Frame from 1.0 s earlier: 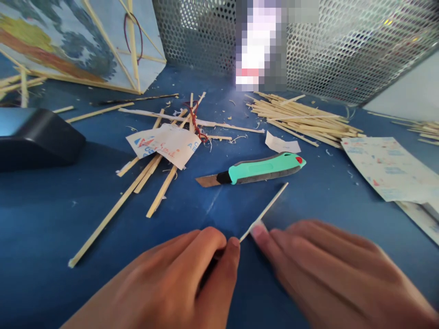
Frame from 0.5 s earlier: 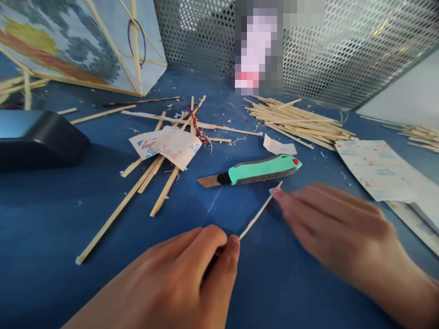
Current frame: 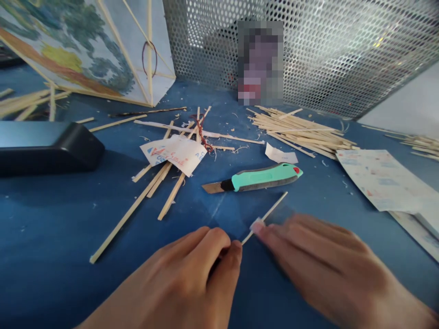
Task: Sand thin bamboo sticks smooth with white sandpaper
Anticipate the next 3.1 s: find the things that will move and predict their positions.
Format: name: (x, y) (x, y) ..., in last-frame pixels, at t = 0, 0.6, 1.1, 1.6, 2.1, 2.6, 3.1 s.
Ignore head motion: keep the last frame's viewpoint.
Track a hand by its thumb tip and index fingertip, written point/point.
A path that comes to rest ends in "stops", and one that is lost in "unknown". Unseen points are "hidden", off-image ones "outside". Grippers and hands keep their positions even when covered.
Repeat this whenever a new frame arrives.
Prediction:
small folded piece of white sandpaper: (257, 225) (257, 223) (269, 209) (278, 204) (258, 227) (281, 198) (256, 229)
right hand: (281, 240)/(262, 226) (285, 239)/(262, 228) (285, 229)/(262, 223) (285, 227)/(264, 224) (282, 232)/(264, 233) (283, 223)/(265, 220) (282, 231)/(263, 228)

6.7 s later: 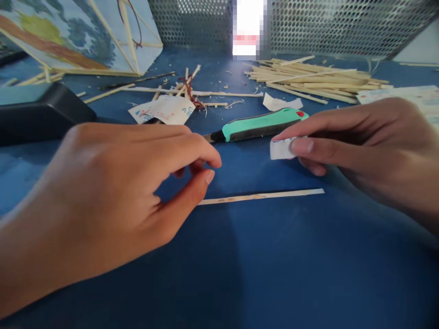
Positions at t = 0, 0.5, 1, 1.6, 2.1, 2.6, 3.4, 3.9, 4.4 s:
thin bamboo stick: (240, 198) (240, 198) (240, 198) (240, 198) (240, 198) (240, 198) (236, 189) (234, 185) (240, 183)
small folded piece of white sandpaper: (283, 148) (276, 179) (268, 206) (271, 190) (275, 202) (269, 187) (261, 190) (245, 169) (229, 191)
left hand: (196, 165)/(210, 160) (253, 210)/(267, 164) (250, 217)/(265, 202) (250, 193)/(263, 181) (252, 220)/(240, 228) (239, 189)/(227, 201) unknown
right hand: (290, 145)/(275, 141) (286, 178)/(274, 152) (257, 216)/(249, 170) (262, 237)/(251, 127) (266, 204)/(251, 206) (272, 191)/(249, 180) (261, 199)/(246, 185) (251, 185)/(242, 190) (250, 191)/(237, 200)

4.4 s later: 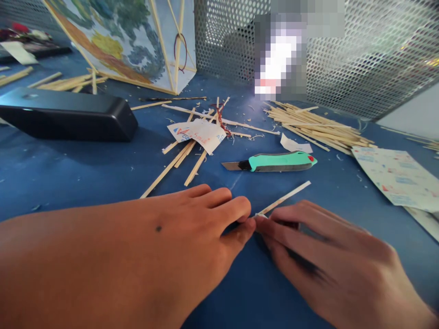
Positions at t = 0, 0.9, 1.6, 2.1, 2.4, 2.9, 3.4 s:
thin bamboo stick: (268, 209) (258, 215) (306, 187) (306, 187) (306, 187) (306, 187) hidden
small folded piece of white sandpaper: (262, 217) (270, 212) (282, 203) (302, 230) (295, 221) (286, 198) (270, 208)
left hand: (222, 257)/(253, 232) (215, 256)/(250, 231) (287, 222)/(279, 215) (301, 228)/(282, 222) (297, 227)/(281, 230) (266, 221)/(262, 218) unknown
right hand: (283, 220)/(268, 225) (293, 214)/(266, 212) (299, 203)/(288, 203) (296, 220)/(302, 216) (297, 234)/(288, 212) (301, 208)/(290, 209) (298, 235)/(270, 219)

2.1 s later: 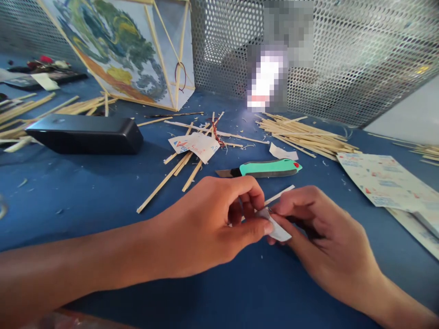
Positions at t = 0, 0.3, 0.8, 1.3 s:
small folded piece of white sandpaper: (276, 228) (269, 219) (267, 202) (255, 211)
left hand: (274, 225)/(261, 221) (271, 224)/(259, 228) (249, 221)/(247, 219) unknown
right hand: (272, 220)/(277, 216) (270, 231)/(263, 212) (281, 210)/(270, 211) (278, 234)/(254, 220)

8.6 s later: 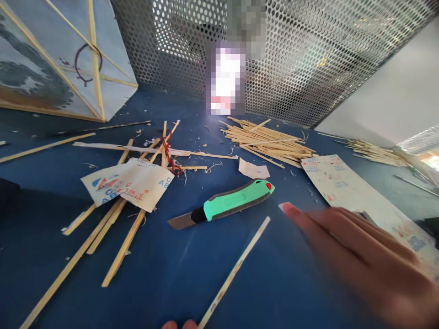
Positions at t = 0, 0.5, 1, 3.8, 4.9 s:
curled strip of white sandpaper: (254, 169) (254, 169) (254, 169) (254, 169) (225, 311)
right hand: (322, 251)/(287, 217) (298, 242)/(285, 218) (250, 288)/(241, 291) unknown

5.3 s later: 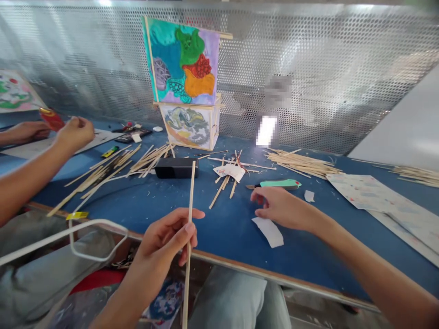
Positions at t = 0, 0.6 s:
left hand: (197, 223)/(203, 220) (192, 244)/(202, 244)
right hand: (256, 211)/(252, 203) (247, 171)/(249, 161)

